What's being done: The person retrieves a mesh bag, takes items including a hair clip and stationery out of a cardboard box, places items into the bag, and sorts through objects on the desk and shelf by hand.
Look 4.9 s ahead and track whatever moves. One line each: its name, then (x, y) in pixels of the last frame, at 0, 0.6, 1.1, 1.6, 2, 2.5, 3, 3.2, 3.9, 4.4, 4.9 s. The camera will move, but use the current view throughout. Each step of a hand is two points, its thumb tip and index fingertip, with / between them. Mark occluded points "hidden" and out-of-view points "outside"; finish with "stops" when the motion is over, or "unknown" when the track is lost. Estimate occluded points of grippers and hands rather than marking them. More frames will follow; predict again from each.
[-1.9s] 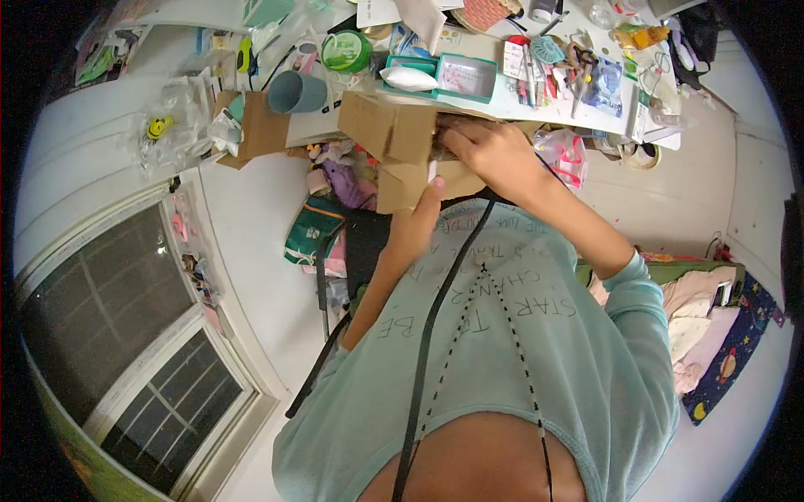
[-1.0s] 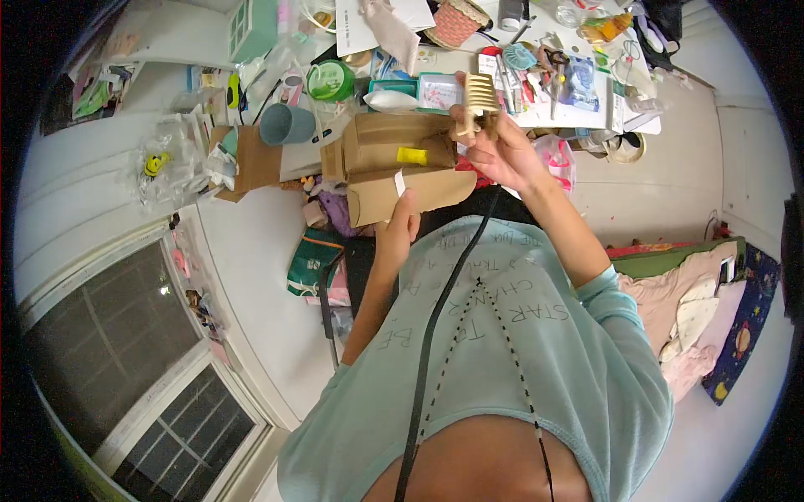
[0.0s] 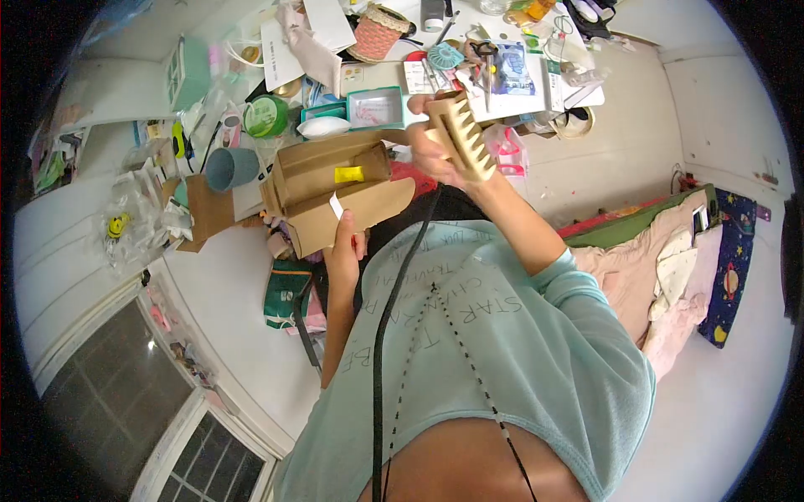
beige claw hair clip: (461, 136) (397, 139) (415, 151) (583, 359) (563, 367) (570, 455) (422, 117) (420, 115) (443, 106) (428, 116) (453, 100)
right hand: (459, 97)/(418, 107) (408, 100)/(399, 110) (446, 128)/(417, 119) (627, 475)/(596, 409) (670, 485)/(621, 463) (717, 394)/(648, 437) (438, 91)/(415, 99) (439, 88)/(430, 111) (449, 79)/(434, 88) (440, 86)/(442, 101) (455, 78)/(469, 93)

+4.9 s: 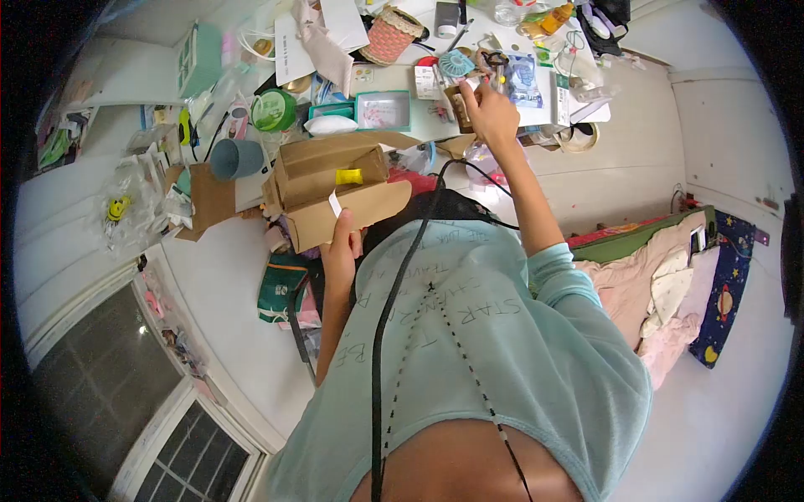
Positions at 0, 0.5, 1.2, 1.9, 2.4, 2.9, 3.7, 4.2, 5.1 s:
open cardboard box: (337, 184) (334, 176) (334, 166) (351, 200) (342, 197) (340, 198) (344, 189) (352, 172) (347, 172)
beige claw hair clip: (461, 108) (523, 37) (521, 41) stops
bunch of blue tape dispenser, pen and wrapper: (455, 64) (455, 64) (455, 64) (455, 64) (455, 64) (451, 63) (468, 60) (503, 20) (330, 155)
red mesh bag: (416, 182) (412, 167) (400, 154) (407, 175) (412, 187) (407, 190) (414, 178) (411, 179) (366, 221)
left hand: (344, 210)/(352, 236) (345, 200)/(352, 225) (346, 194)/(349, 209) (363, 225)/(365, 245) (338, 221)/(353, 229) (341, 222)/(356, 231) (348, 210)/(365, 221) (353, 192)/(366, 204) (358, 192)/(371, 209)
right hand: (464, 87)/(477, 102) (525, 48)/(532, 36) (472, 46)/(470, 34) (377, 192)/(374, 192) (446, 93)/(449, 83) (441, 110)/(433, 60) (465, 73)/(469, 45) (484, 38)/(497, 1) (357, 163)/(318, 142)

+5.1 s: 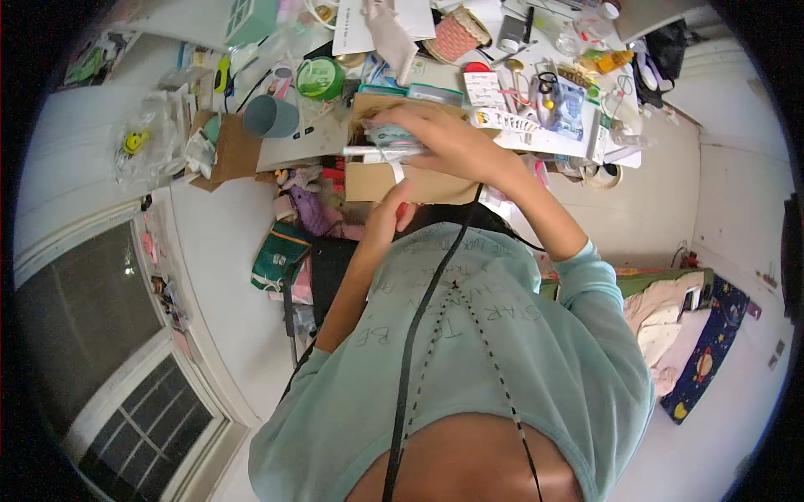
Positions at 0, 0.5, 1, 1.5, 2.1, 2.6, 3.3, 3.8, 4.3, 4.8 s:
open cardboard box: (396, 157) (405, 147) (415, 144) (418, 161) (382, 175) (376, 178) (386, 174) (393, 174) (388, 176) (374, 175)
bunch of blue tape dispenser, pen and wrapper: (388, 136) (390, 121) (401, 142) (397, 157) hidden hidden (363, 180) (369, 175) (367, 175) hidden
white printed sticker strip: (505, 120) (510, 131) (533, 132) (472, 150) (408, 154) (391, 174) (383, 167) (390, 164) (392, 167) (376, 171)
colorful flat packet: (499, 115) (499, 115) (499, 115) (499, 115) (499, 115) (499, 115) (497, 110) (481, 101) (406, 136) (359, 157)
red mesh bag: (403, 210) (439, 192) (440, 189) (408, 206) (402, 215) (400, 220) (385, 226) (388, 221) (389, 220) (431, 206)
left hand: (403, 180)/(411, 200) (407, 167)/(419, 171) (407, 164)/(420, 175) (406, 178)/(421, 190) (399, 190)/(410, 203) (392, 195)/(407, 203) (375, 201)/(397, 205) (385, 199)/(403, 204) (383, 198)/(401, 205) (367, 205)/(385, 212)
right hand: (413, 151)/(382, 120) (414, 133)/(389, 86) (475, 122)/(468, 101) (530, 142)/(528, 128) (415, 174)/(399, 137) (410, 179)/(394, 159) (496, 127)/(505, 119) (517, 107)/(503, 111) (438, 117)/(429, 116) (469, 89)/(472, 83)

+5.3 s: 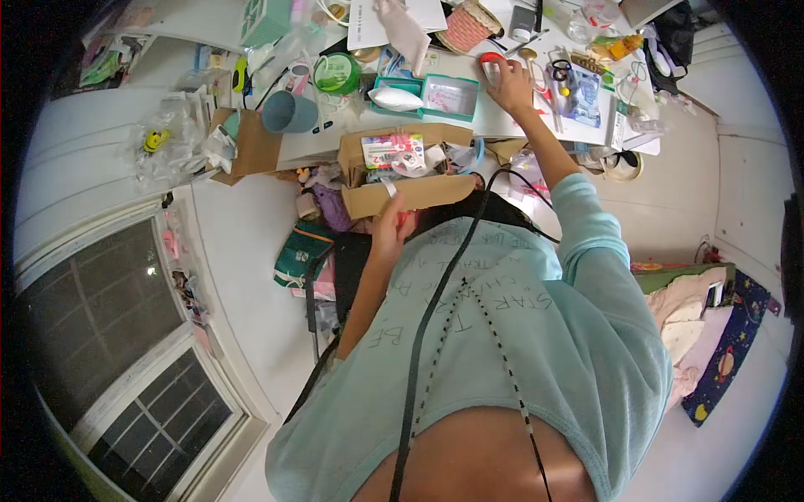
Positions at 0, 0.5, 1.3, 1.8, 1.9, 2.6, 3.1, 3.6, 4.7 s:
open cardboard box: (404, 168) (410, 158) (409, 154) (401, 150) (399, 151) (390, 160) (395, 159) (393, 160) (395, 167)
colorful flat packet: (392, 151) (401, 140) (399, 131) hidden hidden hidden hidden hidden hidden
colorful flat packet with white back: (494, 73) (498, 88) (418, 107) (399, 117) (401, 125) (400, 136) (403, 138) stops
bunch of pens: hidden (533, 77) (533, 77) (533, 77) (533, 77) (522, 84) (532, 75) (579, 70) (572, 86)
red mesh bag: (404, 218) (411, 205) (410, 196) (410, 196) (407, 198) (398, 207) (401, 208) stops
left hand: (399, 195)/(414, 198) (405, 182)/(423, 189) (404, 174)/(417, 182) (402, 177)/(412, 182) (398, 179)/(407, 182) (386, 185)/(397, 187) (386, 184)/(402, 188) (387, 186)/(398, 189) (390, 192)/(400, 197)
right hand: (493, 84)/(496, 59) (500, 96)/(507, 66) (447, 115)/(436, 97) (417, 139)/(410, 127) (414, 147)/(412, 136) (519, 87)/(533, 72) (525, 89)/(535, 83) (571, 78)/(575, 78) (563, 91)/(572, 96)

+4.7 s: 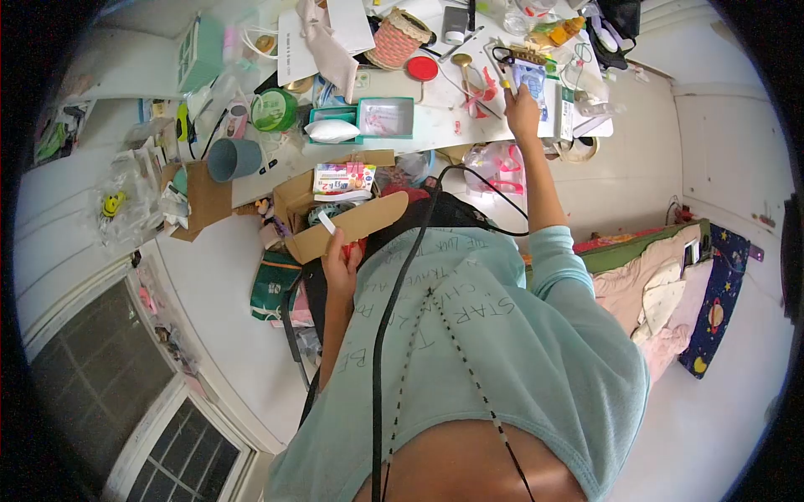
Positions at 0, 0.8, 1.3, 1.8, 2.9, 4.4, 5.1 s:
open cardboard box: (339, 205) (342, 205) (343, 202) (359, 196) (348, 182) (330, 198) (355, 206)
colorful flat packet with white back: (343, 178) (346, 180) hidden hidden hidden (333, 203) (358, 205)
bunch of pens: (513, 83) (543, 61) (326, 154) (280, 158) (285, 183) (291, 212) (316, 211)
red mesh bag: (353, 250) (355, 250) (355, 245) (362, 239) (361, 232) (339, 246) (354, 246)
left hand: (338, 231)/(349, 234) (341, 233)/(354, 236) (342, 222)/(360, 229) (352, 217)/(364, 229) (346, 212)/(359, 208) (319, 221)/(329, 235) (350, 221)/(358, 224)
right hand: (503, 91)/(514, 93) (513, 62)/(519, 61) (315, 190)/(312, 179) (275, 193)/(272, 184) (262, 156)/(254, 157) (374, 174)/(354, 159) (384, 229)/(369, 190)

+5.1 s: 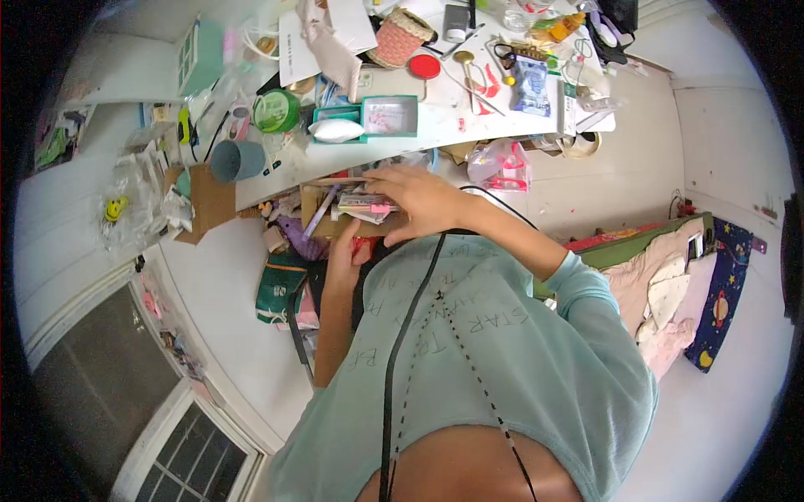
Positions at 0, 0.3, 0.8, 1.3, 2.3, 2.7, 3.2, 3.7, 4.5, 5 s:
open cardboard box: (362, 205) (382, 196) (480, 159) (469, 98) (449, 89) (456, 100) stops
colorful flat packet with white back: (364, 203) (391, 192) hidden hidden hidden hidden hidden hidden hidden hidden
bunch of pens: (322, 211) (341, 198) (450, 141) (454, 81) (437, 82) (442, 91) stops
red mesh bag: (362, 245) (389, 228) (446, 174) (438, 169) (293, 250) (266, 252) (248, 251) (240, 249) (282, 242) (289, 254)
teal box tray with pale lining: (389, 117) (389, 117) (389, 117) (389, 117) (389, 117) (381, 118) (410, 109) (412, 109) (328, 210) (334, 230)
left hand: (357, 220)/(365, 223) (382, 208)/(393, 221) (486, 177)/(482, 167) (446, 167)/(449, 175) (280, 281)/(274, 268) (254, 281)/(246, 268) (236, 276)/(230, 265) (220, 273)/(214, 268) (322, 291)/(276, 252) (277, 293)/(232, 255)
right hand: (392, 227)/(376, 188) (430, 215)/(414, 184) (508, 199)/(518, 185) (472, 132)/(489, 121) (417, 121)/(434, 92) (350, 131)/(347, 118) (389, 144)/(383, 127) (398, 133)/(400, 129) (312, 252)/(303, 249) (336, 235)/(331, 223)

